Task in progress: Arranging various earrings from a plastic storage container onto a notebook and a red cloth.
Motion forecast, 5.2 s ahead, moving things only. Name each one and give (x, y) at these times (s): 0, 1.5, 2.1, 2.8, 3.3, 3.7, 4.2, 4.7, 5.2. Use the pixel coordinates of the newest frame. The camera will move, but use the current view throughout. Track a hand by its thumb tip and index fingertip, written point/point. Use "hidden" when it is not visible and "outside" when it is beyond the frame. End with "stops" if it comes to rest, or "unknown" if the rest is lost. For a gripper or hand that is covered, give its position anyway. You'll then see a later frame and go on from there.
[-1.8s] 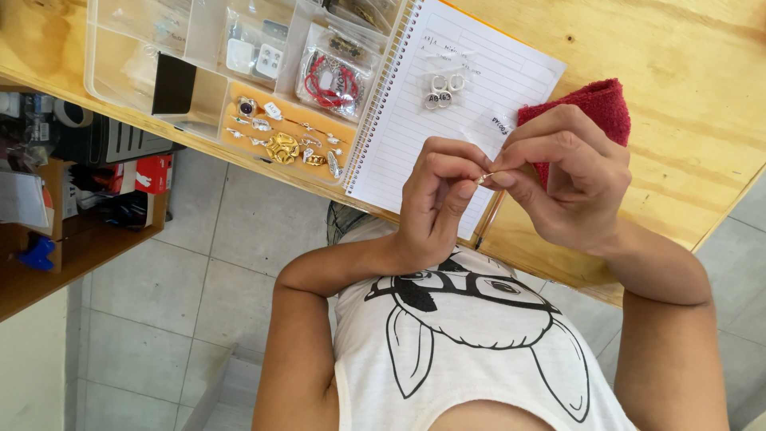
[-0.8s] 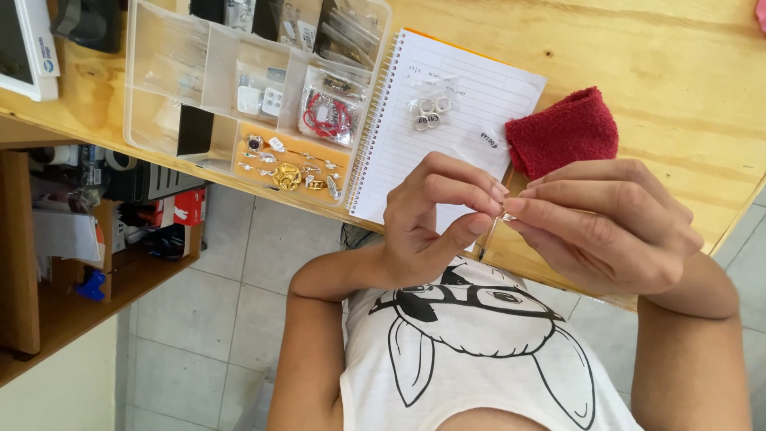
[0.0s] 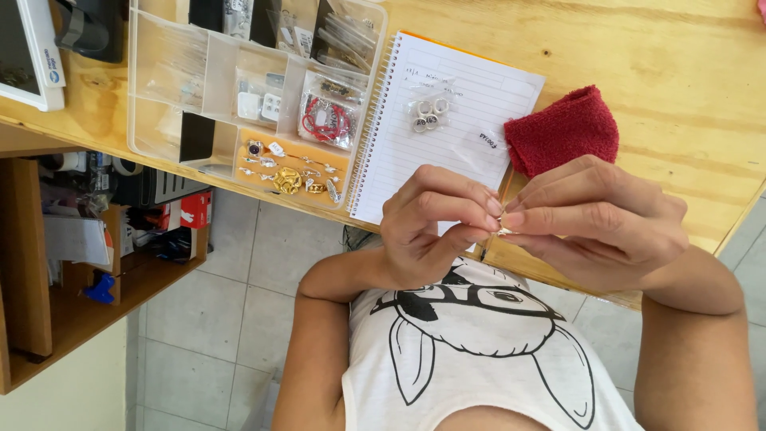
silver hoop earring: (504, 230) (489, 197) (494, 204) (499, 210) (486, 202) (472, 210) (486, 219) (489, 222) (477, 212)
left hand: (480, 227)/(488, 221) (485, 206)/(475, 192) (487, 212)/(486, 196) (495, 220)/(490, 202) (482, 208)/(484, 191) (453, 206)/(462, 235) (469, 212)/(486, 228) (472, 218)/(495, 225) (459, 202)/(464, 227)
right hand: (508, 226)/(515, 215) (500, 212)/(500, 185) (502, 202)/(503, 190) (507, 209)/(510, 207) (496, 203)/(500, 196) (515, 186)/(503, 160) (495, 195)/(491, 186) (514, 190)/(494, 191) (510, 193)/(477, 183)

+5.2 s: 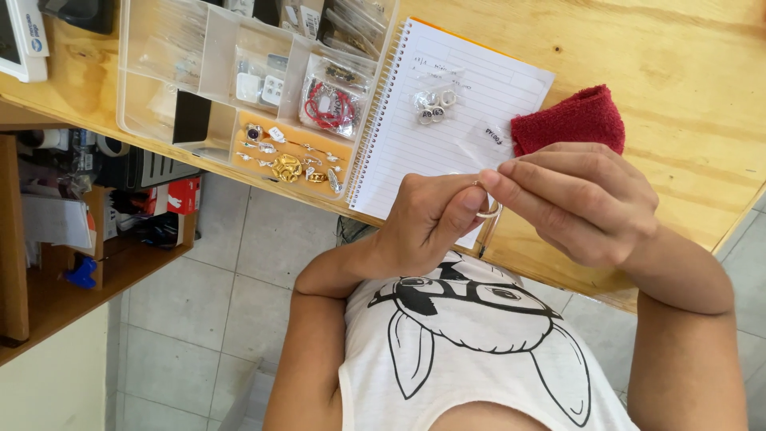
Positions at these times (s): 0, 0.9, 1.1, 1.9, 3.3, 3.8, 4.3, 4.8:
silver hoop earring: (488, 205) (494, 204) (494, 203) (492, 184) hidden hidden hidden (582, 236)
left hand: (472, 193)/(472, 220) (481, 203)/(487, 213) (483, 202)/(496, 207) (490, 191)/(472, 192) (625, 367)/(566, 369) (623, 370)/(569, 369) (621, 379)/(576, 372) (553, 236)/(545, 244)
right hand: (525, 187)/(490, 175) (514, 187)/(501, 178) (522, 180)/(503, 176) (502, 194)/(493, 175) unknown

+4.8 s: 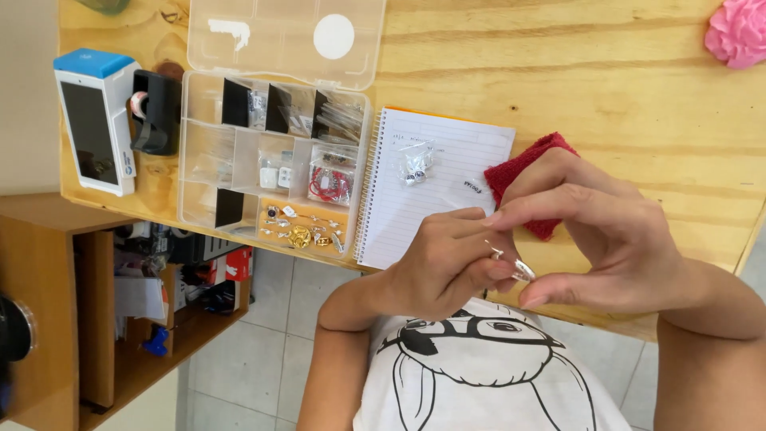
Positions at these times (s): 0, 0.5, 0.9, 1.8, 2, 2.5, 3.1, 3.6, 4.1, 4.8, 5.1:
silver hoop earring: (515, 263) (511, 277) (505, 272) (505, 283) (503, 281) (485, 254) (422, 208) (407, 214) stops
silver hoop earring: hidden hidden hidden hidden hidden hidden (449, 231) (439, 236) (432, 245) (429, 249) (426, 248)
left hand: (500, 266)/(512, 273) (495, 274)/(507, 286) (491, 267)/(505, 280) (497, 274)/(501, 288) (493, 273)/(506, 287) (470, 249)/(476, 262) (428, 208)/(410, 231) (450, 252)/(437, 243) (436, 243)/(435, 245) (430, 248)/(437, 249) (429, 259)/(435, 251)
right hand: (527, 304)/(498, 221) (531, 243)/(511, 246) (526, 245)/(508, 247) (514, 241)/(501, 262) (518, 240)/(501, 260) (503, 244)/(487, 209) (458, 235)/(462, 216) (459, 238)/(469, 221) (450, 240)/(456, 234) (460, 240)/(461, 234) (456, 233)/(456, 232)

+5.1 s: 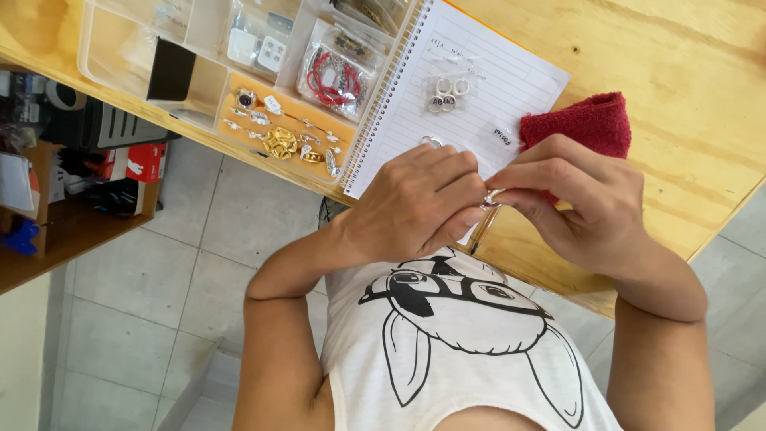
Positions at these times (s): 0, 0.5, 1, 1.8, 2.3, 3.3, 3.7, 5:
silver hoop earring: (492, 198) (495, 181) (497, 191) (499, 209) (495, 166) (477, 200) (482, 199) (490, 239)
left hand: (481, 211)/(470, 200) (473, 181)/(465, 187) (481, 198)/(481, 201) (472, 217)/(489, 202) (483, 182)/(480, 167) (471, 201)/(485, 213) (477, 208)/(475, 224) (487, 242)/(476, 228)
right hand: (500, 184)/(499, 183) (503, 177)/(485, 180) (507, 208)/(484, 197) (510, 199)/(506, 198) (507, 167)/(510, 147) (499, 192)/(498, 194) (505, 177)/(508, 191) (520, 212)/(508, 221)

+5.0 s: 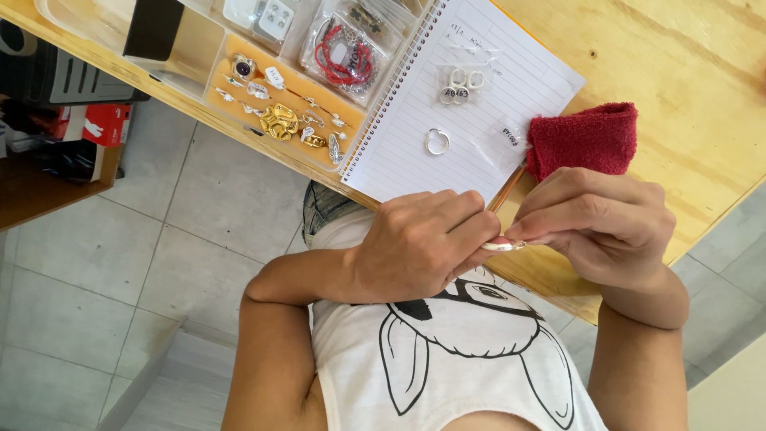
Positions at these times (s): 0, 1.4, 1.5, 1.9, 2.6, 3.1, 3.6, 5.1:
silver hoop earring: (502, 245) (498, 242) (500, 241) (492, 223) (501, 231) (505, 233) (489, 212) (534, 197)
red cloth: (582, 141) (582, 141) (582, 141) (582, 141) (582, 141) (582, 141) (582, 141) (587, 158)
left hand: (502, 250)/(485, 233) (501, 241)/(473, 234) (500, 243)/(480, 238) (493, 225)/(479, 238) (502, 231)/(471, 265) (501, 233)/(488, 263) (494, 202)/(479, 244) (540, 178)/(501, 227)
right hand: (535, 220)/(519, 227) (527, 217)/(511, 232) (544, 225)/(514, 234) (521, 217)/(519, 210) (520, 237)/(511, 207) (528, 224)/(518, 203) (518, 262)/(527, 192) (596, 190)/(596, 193)

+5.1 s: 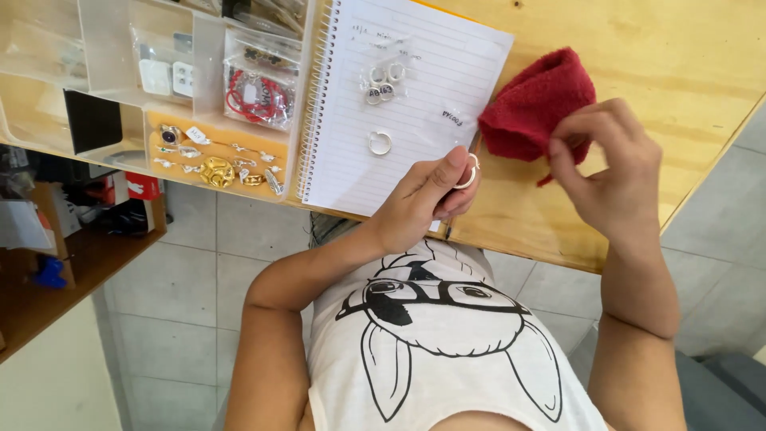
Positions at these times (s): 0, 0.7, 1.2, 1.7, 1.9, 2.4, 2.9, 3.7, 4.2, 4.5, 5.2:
silver hoop earring: (466, 171) (588, 231) (609, 239) hidden hidden hidden hidden (575, 245) (571, 282) (572, 280) (573, 263)
red cloth: (537, 108) (577, 185) (582, 186) (574, 195) (583, 203) (598, 206) (609, 212) (565, 125) stops
left hand: (460, 152)/(446, 208) (592, 204)/(565, 254) (613, 225)/(572, 257) (605, 237)/(572, 270) (613, 248)/(578, 278) (615, 253)/(572, 284) (608, 252)/(563, 287) (576, 233)/(535, 271) (573, 276)/(530, 295) (577, 273)/(529, 289) (570, 265)/(545, 288)
right hand: (564, 136)/(563, 140) (591, 223)/(604, 191) (619, 223)/(647, 222) (628, 229)/(638, 244) (636, 239)/(644, 256) (660, 244)/(660, 272) (654, 252)/(664, 265) (613, 230)/(630, 205) (589, 267)/(584, 251) (591, 259)/(590, 247) (594, 260)/(597, 250)

